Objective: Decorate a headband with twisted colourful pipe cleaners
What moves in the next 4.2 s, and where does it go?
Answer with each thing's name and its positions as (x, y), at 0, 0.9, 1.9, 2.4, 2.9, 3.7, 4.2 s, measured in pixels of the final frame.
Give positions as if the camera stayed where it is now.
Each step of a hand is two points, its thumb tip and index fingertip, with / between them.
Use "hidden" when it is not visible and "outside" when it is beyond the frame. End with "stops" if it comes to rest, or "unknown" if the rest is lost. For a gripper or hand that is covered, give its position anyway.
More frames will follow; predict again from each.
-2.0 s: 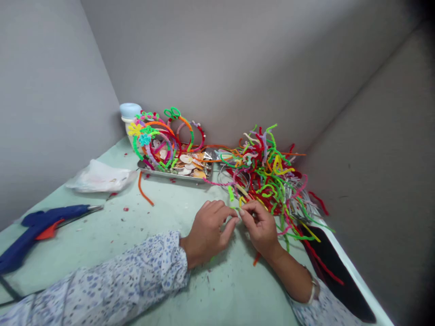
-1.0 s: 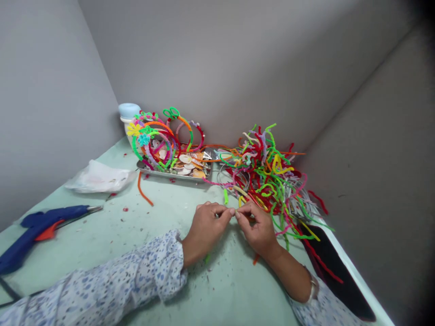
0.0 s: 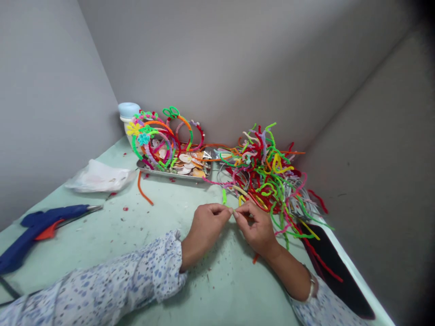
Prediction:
lime green pipe cleaner: (232, 211) (232, 208) (230, 205) (228, 204) (226, 203) (226, 200) (223, 199)
left hand: (232, 209)/(234, 218) (232, 214)/(234, 216) (232, 215)/(236, 217) (231, 215)/(238, 215) (231, 217)/(236, 214) (235, 216)/(236, 211) (230, 205)/(231, 208)

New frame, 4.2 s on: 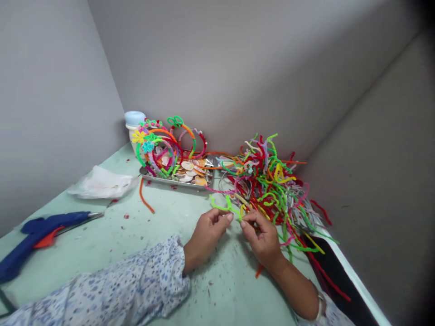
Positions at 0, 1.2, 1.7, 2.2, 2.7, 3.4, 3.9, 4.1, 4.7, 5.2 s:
lime green pipe cleaner: (225, 208) (219, 205) (223, 203) (220, 226) (212, 216) (212, 214) (212, 213) (211, 214) (211, 220) (209, 224)
left hand: (233, 216)/(234, 219) (231, 226)/(237, 227) (231, 228)/(237, 231) (232, 232)/(237, 231) (236, 224)/(234, 227) (231, 224)/(234, 227) (230, 225)/(233, 229) (232, 224)/(234, 229) (232, 224)/(236, 226) (232, 222)/(237, 224)
right hand: (243, 224)/(243, 226) (240, 225)/(240, 229) (239, 226)/(240, 231) (242, 223)/(242, 227) (239, 225)/(239, 228) (239, 224)/(239, 226) (237, 223)/(233, 224) (238, 223)/(235, 225) (238, 223)/(238, 225) (240, 223)/(240, 225)

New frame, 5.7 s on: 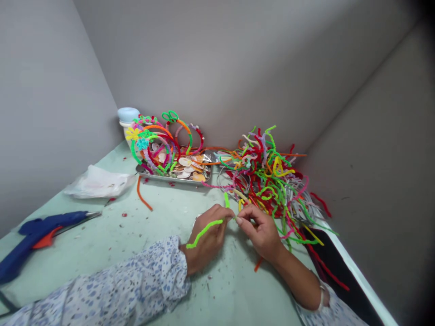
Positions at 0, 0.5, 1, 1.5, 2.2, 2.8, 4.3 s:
lime green pipe cleaner: (207, 227) (207, 213) (209, 210) (209, 218) (215, 229) (225, 246) (210, 228)
left hand: (229, 218)/(235, 220) (229, 216)/(231, 212) (232, 218)/(231, 224) (227, 217)/(229, 222) (227, 220)/(229, 224) (228, 223)/(233, 221) (232, 216)/(234, 220)
right hand: (238, 219)/(240, 223) (239, 219)/(239, 222) (240, 219)/(240, 220) (236, 220)/(235, 221) (235, 222)/(233, 224) (236, 221)/(234, 220) (239, 218)/(234, 216)

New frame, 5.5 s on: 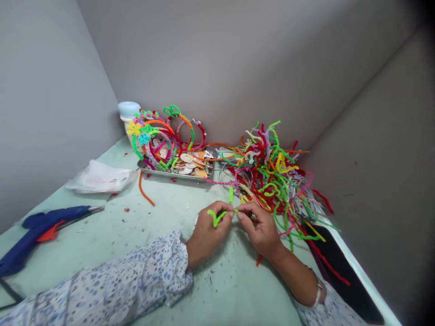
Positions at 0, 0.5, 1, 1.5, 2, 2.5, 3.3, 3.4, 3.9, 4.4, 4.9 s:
lime green pipe cleaner: (216, 222) (220, 224) (220, 225) (221, 203) (216, 217) (223, 234) (218, 235) (219, 235) (220, 232) (223, 235) (235, 211)
left hand: (231, 213)/(234, 213) (232, 213)/(238, 215) (231, 212)/(237, 211) (232, 209)/(230, 203) (231, 216)/(233, 206) (230, 223)/(237, 215) (231, 222)/(241, 216) (230, 221)/(241, 216) (231, 205)/(233, 208) (240, 214)/(236, 218) (233, 214)/(237, 217)

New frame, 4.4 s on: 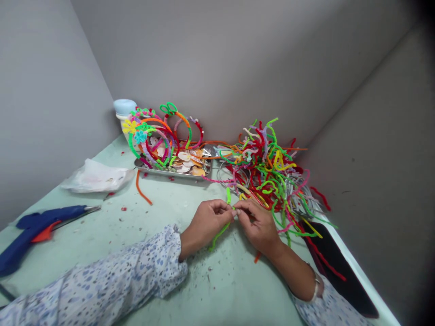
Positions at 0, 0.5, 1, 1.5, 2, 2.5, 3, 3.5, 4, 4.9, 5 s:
multicoloured wrapped headband: (228, 195) (228, 194) (229, 195) (230, 193) (229, 193) (229, 193) (234, 182) (234, 182) (230, 192) (246, 225) (245, 227)
lime green pipe cleaner: (220, 233) (232, 209) (233, 211) (235, 209) (233, 210) (233, 211) (221, 197) (212, 183) (231, 179) (252, 180) (256, 185)
left hand: (238, 212)/(233, 216) (230, 212)/(235, 215) (230, 214)/(235, 218) (230, 212)/(236, 215) (229, 212)/(233, 213) (229, 210)/(233, 213) (232, 209)/(237, 209) (231, 201)/(230, 203) (230, 199)/(232, 206) (241, 199)/(240, 196) (241, 199)/(241, 199)
right hand: (240, 212)/(234, 210) (238, 212)/(233, 210) (237, 213)/(236, 212) (239, 210)/(238, 213) (239, 211)/(237, 215) (237, 213)/(237, 217) (245, 205)/(245, 197) (235, 210)/(235, 203) (233, 207)/(236, 198) (247, 207)/(244, 199) (247, 208)/(244, 199)

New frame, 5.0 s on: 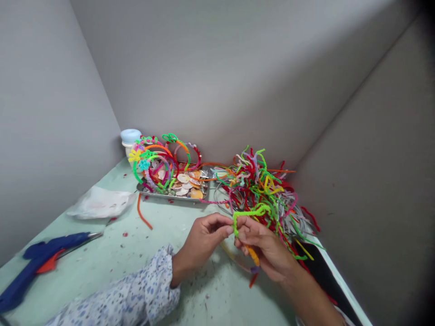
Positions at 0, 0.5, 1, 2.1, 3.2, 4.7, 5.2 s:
multicoloured wrapped headband: (238, 255) (238, 266) (234, 273) (224, 266) (200, 246) (199, 242) (201, 248)
lime green pipe cleaner: (247, 214) (257, 263) (255, 228) (243, 222) (232, 218) (224, 207) (227, 211)
yellow-handled scissors: hidden hidden hidden hidden (244, 232) (243, 240) (232, 240)
left hand: (234, 229)/(235, 227) (236, 232)/(237, 236) (231, 222)/(230, 228) (228, 226)/(229, 224) (219, 219)/(220, 222) (213, 215)/(214, 212) (217, 219)/(216, 216)
right hand: (239, 237)/(238, 227) (243, 241)/(236, 230) (236, 230)/(233, 233) (228, 229)/(223, 227) (255, 231)/(247, 226) (244, 246)/(235, 229) (229, 241)/(228, 226)

